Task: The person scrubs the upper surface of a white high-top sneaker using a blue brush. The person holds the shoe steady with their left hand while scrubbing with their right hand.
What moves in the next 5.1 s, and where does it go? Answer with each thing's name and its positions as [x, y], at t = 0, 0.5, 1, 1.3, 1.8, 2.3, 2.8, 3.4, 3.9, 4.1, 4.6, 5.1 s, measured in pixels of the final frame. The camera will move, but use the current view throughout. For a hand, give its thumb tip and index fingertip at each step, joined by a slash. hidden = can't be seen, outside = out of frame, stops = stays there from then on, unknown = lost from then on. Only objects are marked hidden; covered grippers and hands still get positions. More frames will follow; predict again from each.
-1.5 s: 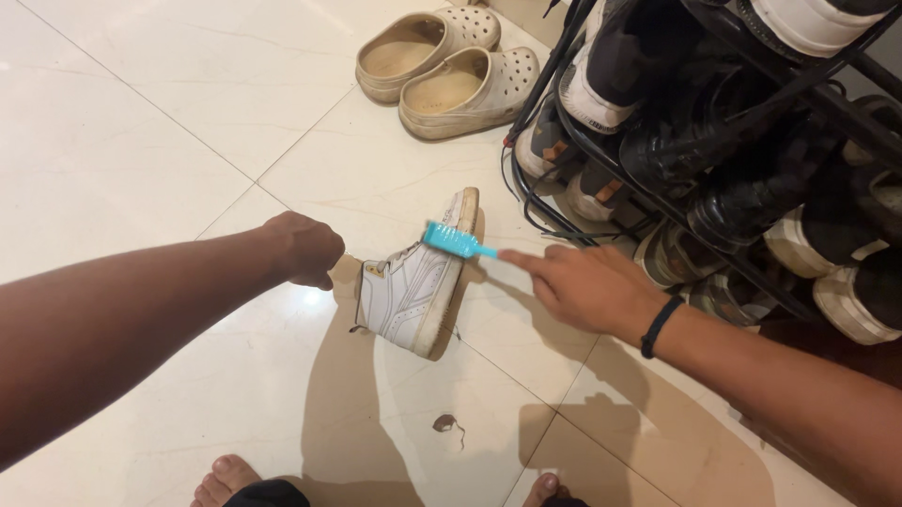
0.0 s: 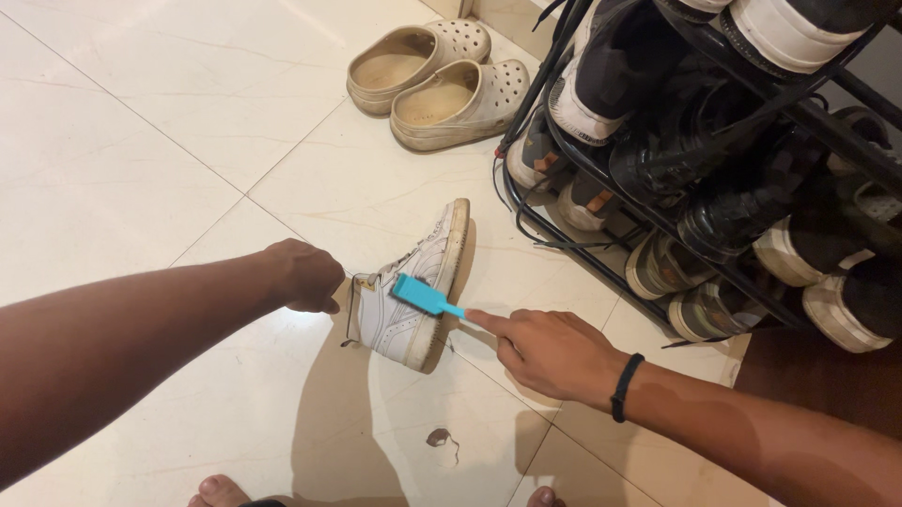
blue scrub brush: [444, 306] [466, 256] [455, 283] [452, 287] [449, 282] [442, 269] [449, 252] [461, 243] [460, 244] [443, 286] [449, 278] [457, 252]
left hand: [334, 312]/[314, 299] [336, 312]/[319, 298] [334, 313]/[319, 301] [335, 312]/[320, 298] [338, 314]/[319, 299] [341, 314]/[328, 297] stops
right hand: [507, 341]/[472, 311] [527, 291]/[493, 259] [515, 312]/[477, 284] [517, 321]/[476, 289] [511, 318]/[477, 287] [502, 307]/[468, 274] [509, 297]/[480, 262] [517, 280]/[488, 248] [517, 281]/[486, 251] [503, 322]/[473, 295] [509, 310]/[479, 283] [517, 291]/[486, 258]

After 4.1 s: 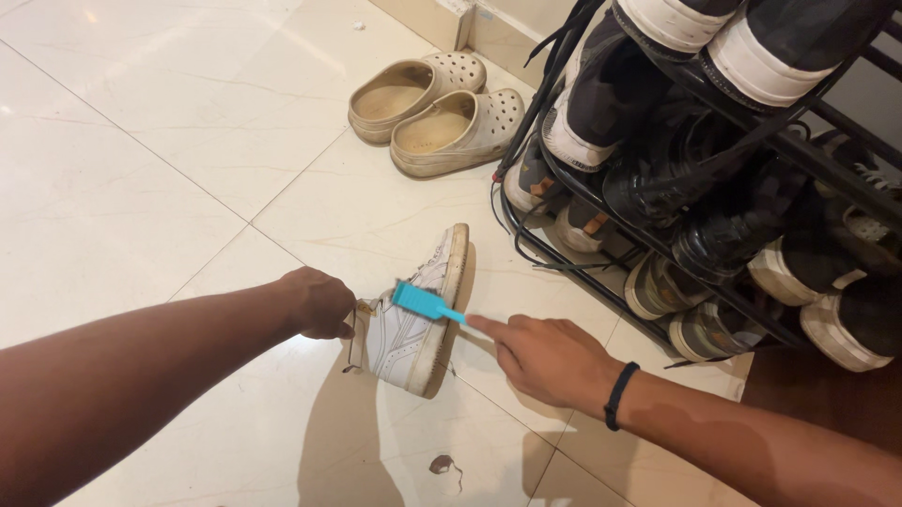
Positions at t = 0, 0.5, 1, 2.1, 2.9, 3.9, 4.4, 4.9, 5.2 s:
blue scrub brush: [445, 311] [451, 303] [458, 278] [438, 332] [446, 314] [446, 331] [458, 344] [467, 339] [464, 354]
right hand: [505, 347]/[474, 319] [510, 335]/[480, 307] [518, 316]/[487, 283] [501, 358]/[463, 336] [509, 343]/[475, 316] [514, 363]/[475, 334] [523, 375]/[487, 346] [541, 363]/[495, 336] [541, 368]/[498, 352]

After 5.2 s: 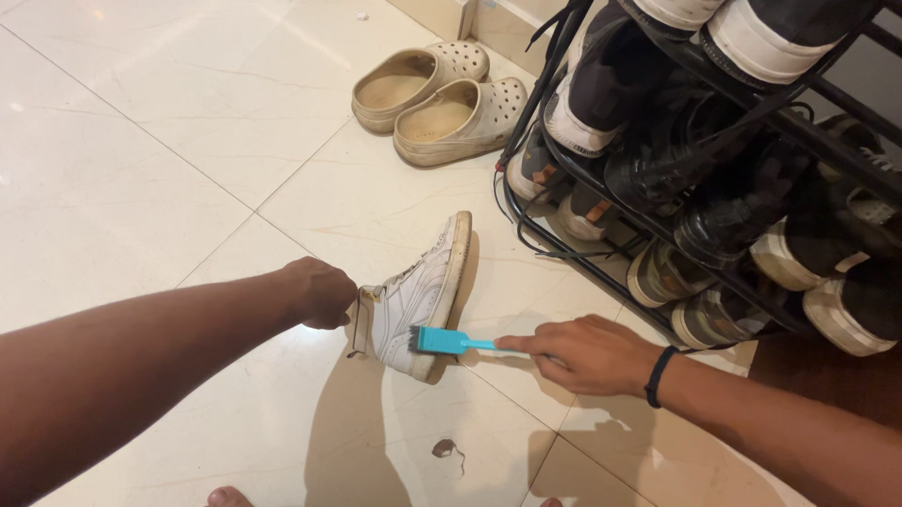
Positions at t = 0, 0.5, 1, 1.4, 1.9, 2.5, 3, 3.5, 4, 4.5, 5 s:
blue scrub brush: [468, 344] [476, 320] [482, 299] [501, 257] [505, 260] [501, 250] [492, 271] [488, 305] [490, 275] [490, 292] [489, 268]
left hand: [344, 322]/[336, 313] [348, 324]/[338, 314] [347, 321]/[339, 310] [350, 322]/[341, 312] [350, 322]/[343, 312] [353, 321]/[340, 312] stops
right hand: [545, 356]/[502, 341] [549, 339]/[502, 316] [555, 315]/[506, 296] [573, 288]/[531, 258] [572, 290]/[528, 257] [571, 278]/[525, 247] [565, 290]/[519, 269] [564, 312]/[517, 299] [565, 292]/[519, 272] [564, 305]/[519, 290] [558, 290]/[512, 265]

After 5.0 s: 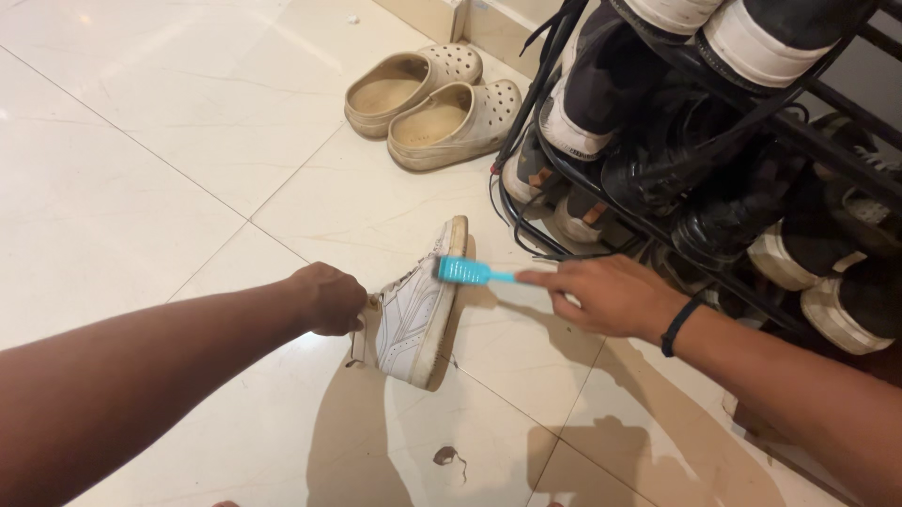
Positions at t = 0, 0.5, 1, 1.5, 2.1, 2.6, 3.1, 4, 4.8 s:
blue scrub brush: [489, 275] [494, 272] [476, 319] [477, 284] [486, 268] [478, 279] [464, 302] [471, 325] [462, 342]
right hand: [559, 296]/[512, 271] [556, 302]/[519, 271] [547, 335]/[505, 317] [550, 311]/[506, 284] [552, 297]/[517, 272] [545, 311]/[507, 280] [534, 330]/[488, 300] [536, 359]/[501, 327] [535, 364]/[492, 337]

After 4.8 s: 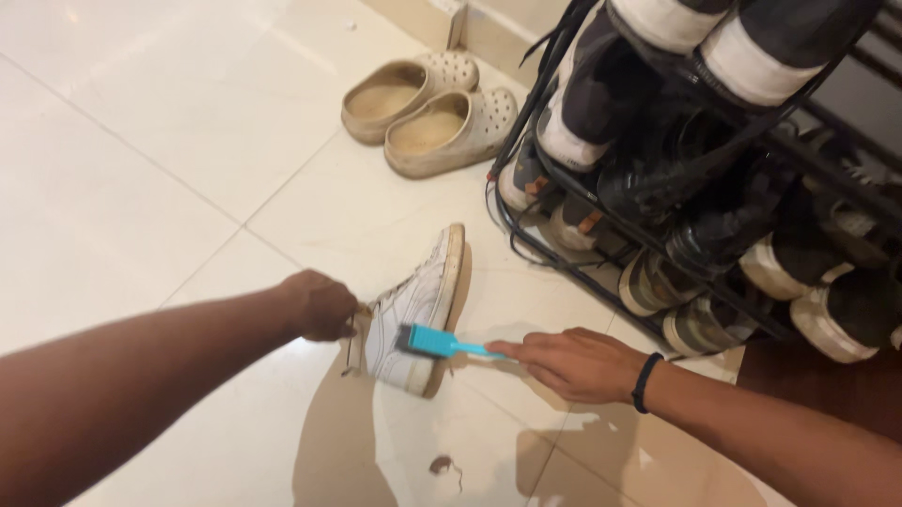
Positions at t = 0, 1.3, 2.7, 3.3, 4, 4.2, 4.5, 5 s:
blue scrub brush: [457, 346] [468, 290] [476, 301] [468, 273] [494, 259] [507, 266] [517, 270] [511, 273]
white high-top sneaker: [410, 321] [409, 320] [408, 323] [410, 327] [418, 330] [427, 325] [428, 319] [423, 330]
left hand: [353, 335]/[338, 323] [351, 335]/[336, 323] [357, 338]/[337, 320] [358, 343]/[351, 323] [371, 349]/[350, 316] [387, 356]/[359, 318] [406, 384]/[369, 341] [490, 383]/[456, 371]
right hand: [529, 368]/[487, 342] [529, 325]/[506, 300] [544, 333]/[511, 293] [533, 311]/[507, 285] [541, 298]/[521, 272] [556, 299]/[535, 277] [558, 303]/[539, 281] [549, 300]/[531, 284]

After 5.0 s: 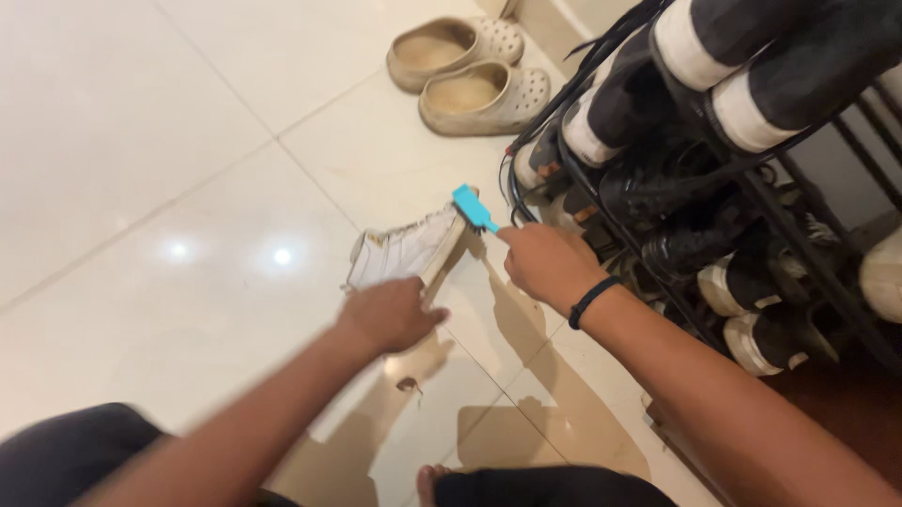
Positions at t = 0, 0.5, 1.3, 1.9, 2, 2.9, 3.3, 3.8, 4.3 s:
blue scrub brush: [486, 223] [459, 219] [475, 212] [465, 230] [469, 228] [471, 215] [461, 225] [456, 267] [470, 256]
left hand: [441, 316]/[413, 301] [520, 374]/[502, 357] [548, 414]/[518, 387] [397, 312]/[358, 264] [393, 314]/[351, 267] [386, 326]/[343, 269] [386, 321]/[338, 267] [382, 327]/[339, 270] [381, 337]/[345, 274]
right hand: [513, 254]/[502, 238] [492, 260]/[482, 239] [520, 261]/[503, 229] [513, 271]/[494, 244] [515, 267]/[498, 243] [511, 255]/[497, 229] [507, 273]/[486, 242] [509, 303]/[481, 272] [520, 308]/[500, 268]

